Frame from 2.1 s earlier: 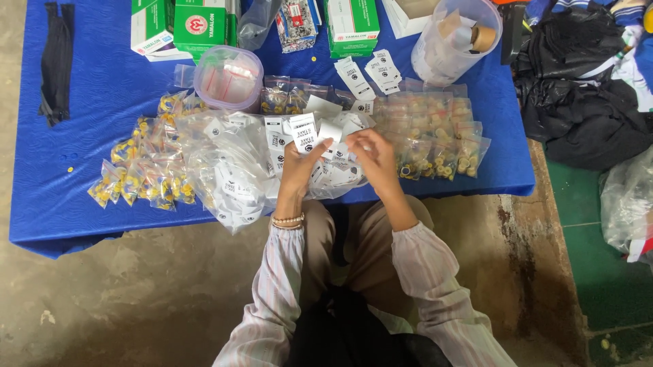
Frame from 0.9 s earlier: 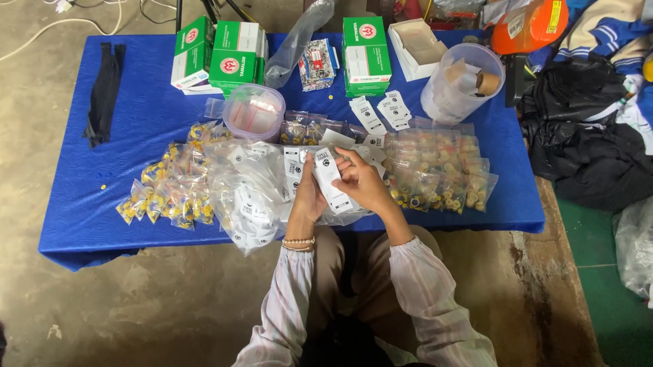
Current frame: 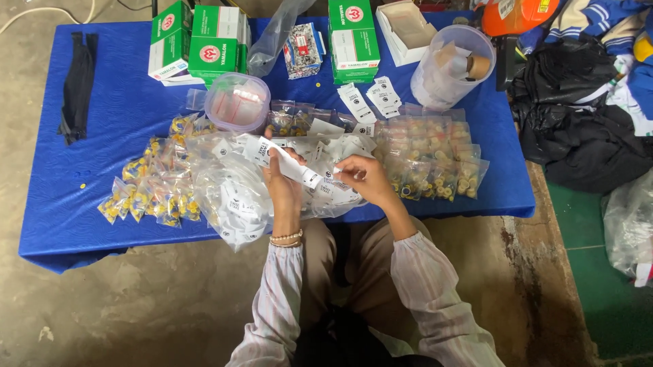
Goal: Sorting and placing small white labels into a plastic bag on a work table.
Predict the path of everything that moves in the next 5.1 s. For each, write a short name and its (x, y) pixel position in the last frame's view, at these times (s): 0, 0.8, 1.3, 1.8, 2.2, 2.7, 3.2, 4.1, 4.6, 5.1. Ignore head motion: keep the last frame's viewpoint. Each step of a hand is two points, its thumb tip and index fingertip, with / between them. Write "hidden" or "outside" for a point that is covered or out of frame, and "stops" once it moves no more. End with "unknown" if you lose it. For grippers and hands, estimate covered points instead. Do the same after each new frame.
stack of white printed labels: (287, 164) (309, 169) (293, 171) (296, 173) (296, 173) (311, 175) (306, 173) (309, 173) (310, 172) (303, 167)
white printed label: (336, 171) (347, 165) hidden hidden hidden hidden hidden hidden hidden hidden
white printed label: hidden hidden hidden hidden (339, 177) (353, 137) (314, 168) (332, 167) (349, 158) (315, 175)
left hand: (269, 148)/(281, 139) (311, 149)/(322, 146) (281, 153)/(291, 147) (285, 154)/(295, 148) (286, 154)/(295, 149) (304, 155)/(318, 151) (287, 149)/(319, 146) (306, 158)/(319, 147) (314, 154)/(326, 149) (302, 156)/(318, 147)
right hand: (338, 176)/(336, 167) (350, 151)/(349, 154) (332, 185)/(331, 181) (323, 187)/(332, 175) (330, 183)/(333, 178) (352, 143)/(348, 135) (331, 184)/(317, 181) (356, 166)/(349, 167) (361, 149)/(359, 150) (335, 190)/(322, 192)

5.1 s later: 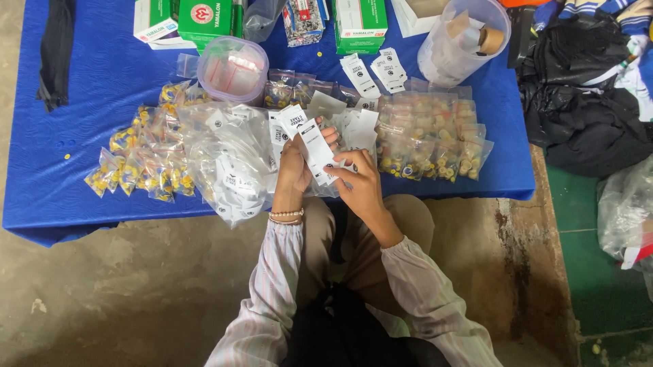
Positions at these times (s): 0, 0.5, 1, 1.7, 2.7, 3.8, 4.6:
stack of white printed labels: (304, 143) (326, 162) (324, 151) (292, 150) (303, 153) (295, 139) (302, 144)
white printed label: (317, 151) (327, 149) (331, 160) hidden hidden hidden hidden
white printed label: hidden hidden hidden hidden (341, 152) (316, 129) (338, 189)
left hand: (303, 131)/(321, 121) (318, 125)/(346, 135) (339, 139)/(341, 146) (282, 131)/(292, 124) (291, 129)/(312, 125) (319, 114)/(304, 123) (300, 122)/(322, 125)
right hand: (338, 167)/(325, 169) (349, 135)/(342, 148) (337, 131)/(330, 103) (319, 173)/(331, 156) (334, 154)/(335, 145) (333, 153)/(329, 155) (358, 171)/(345, 180)

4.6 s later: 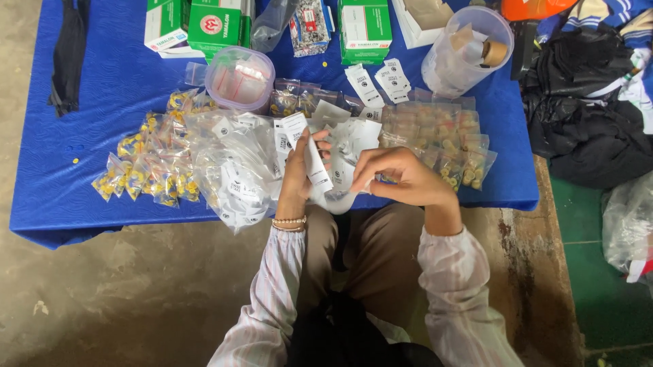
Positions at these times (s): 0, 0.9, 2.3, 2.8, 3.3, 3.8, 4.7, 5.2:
stack of white printed labels: (307, 153) (301, 153) (311, 150) (306, 147) (316, 149) (320, 156) (300, 152) (300, 153)
white printed label: hidden (351, 170) (337, 156) (336, 147) (338, 174) (323, 164) hidden hidden
white printed label: hidden hidden hidden hidden hidden hidden (340, 171) (354, 155)
left hand: (305, 131)/(327, 134) (291, 134)/(314, 128) (344, 138)/(328, 145) (331, 138)/(325, 145) (306, 129)/(342, 141) (308, 127)/(347, 148) (289, 125)/(315, 129) (291, 125)/(316, 131)
right hand: (363, 182)/(350, 191) (345, 174)/(349, 167) (344, 150)/(345, 146) (338, 165)/(344, 149) (348, 171)/(359, 175) (329, 147)/(331, 134) (340, 174)/(341, 176) (364, 155)/(364, 154)

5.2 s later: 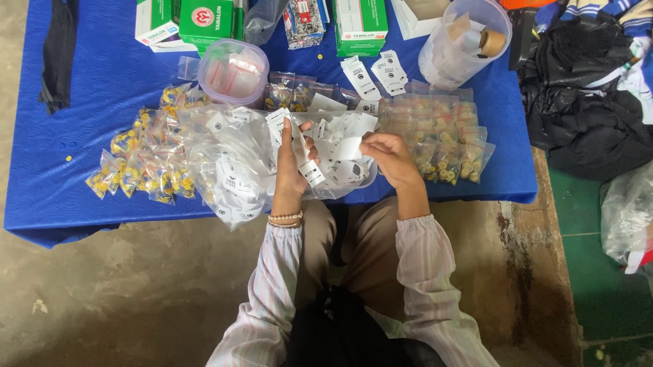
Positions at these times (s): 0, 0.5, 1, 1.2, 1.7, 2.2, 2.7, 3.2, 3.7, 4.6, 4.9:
stack of white printed labels: (295, 147) (298, 144) (298, 141) (298, 141) (305, 146) (318, 160) (296, 146) (302, 147) (295, 145) (300, 146) (290, 145)
white printed label: (350, 149) (314, 132) (319, 132) (318, 133) (333, 140) (323, 166) hidden hidden hidden hidden hidden
white printed label: hidden hidden hidden hidden hidden hidden hidden hidden (334, 158) (325, 145) hidden
left hand: (285, 119)/(311, 125) (320, 122)/(315, 131) (334, 117)/(317, 130) (323, 119)/(310, 130) (313, 124)/(323, 135) (312, 127)/(346, 151) (281, 121)/(313, 123) (305, 124)/(322, 127) (283, 125)/(309, 122) (292, 120)/(313, 124) (271, 123)/(298, 122)
right hand: (360, 148)/(360, 147) (325, 161)/(327, 163) (338, 144)/(342, 135) (329, 164)/(330, 160) (354, 145)/(346, 144) (334, 143)/(326, 142) (349, 143)/(352, 136) (371, 127)/(363, 127) (334, 169)/(337, 154) (339, 153)/(331, 154) (346, 166)/(348, 157)

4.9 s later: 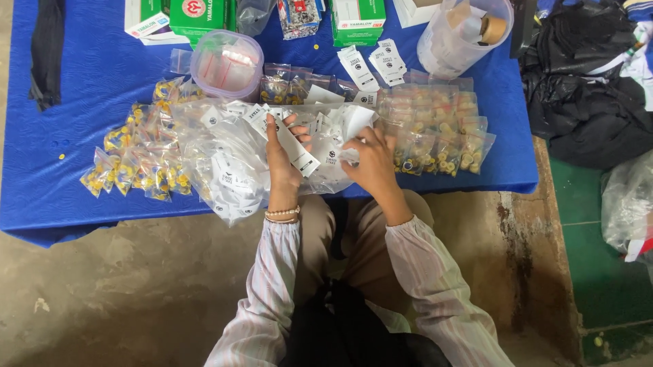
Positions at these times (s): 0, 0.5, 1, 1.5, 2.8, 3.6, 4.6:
stack of white printed labels: (288, 141) (288, 142) (299, 143) (295, 139) (303, 139) (324, 141) (317, 138)
white printed label: hidden (342, 159) (351, 118) (320, 131) hidden hidden hidden
white printed label: hidden hidden hidden hidden (329, 132) (357, 147) (338, 145)
left hand: (267, 118)/(295, 117) (272, 118)/(299, 119) (296, 120)/(315, 124) (315, 127)/(311, 132) (323, 125)/(313, 131) (343, 146)/(334, 156) (331, 136)/(323, 149)
right hand: (345, 162)/(346, 152) (338, 158)/(339, 155) (361, 130)/(370, 130) (329, 151)/(333, 139) (335, 154)/(339, 150) (348, 148)/(346, 138) (341, 132)/(342, 133)

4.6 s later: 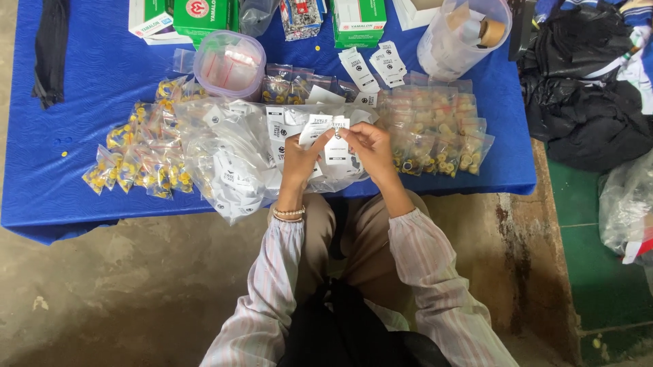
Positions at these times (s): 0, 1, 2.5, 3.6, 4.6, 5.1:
stack of white printed labels: (317, 138) (304, 137) (300, 134) (299, 133) (312, 134) (307, 131)
white printed label: (338, 145) (330, 143) (329, 138) (336, 136) (345, 143) (351, 143)
left hand: (331, 136)/(323, 149) (322, 134)/(311, 144) (328, 132)/(322, 138) (330, 128)/(322, 134) (340, 141)/(333, 136) (338, 141)/(331, 137)
right hand: (341, 132)/(342, 133) (359, 130)/(352, 139) (355, 149)/(349, 154) (342, 139)/(350, 139) (349, 133)/(352, 132) (350, 132)/(356, 130)

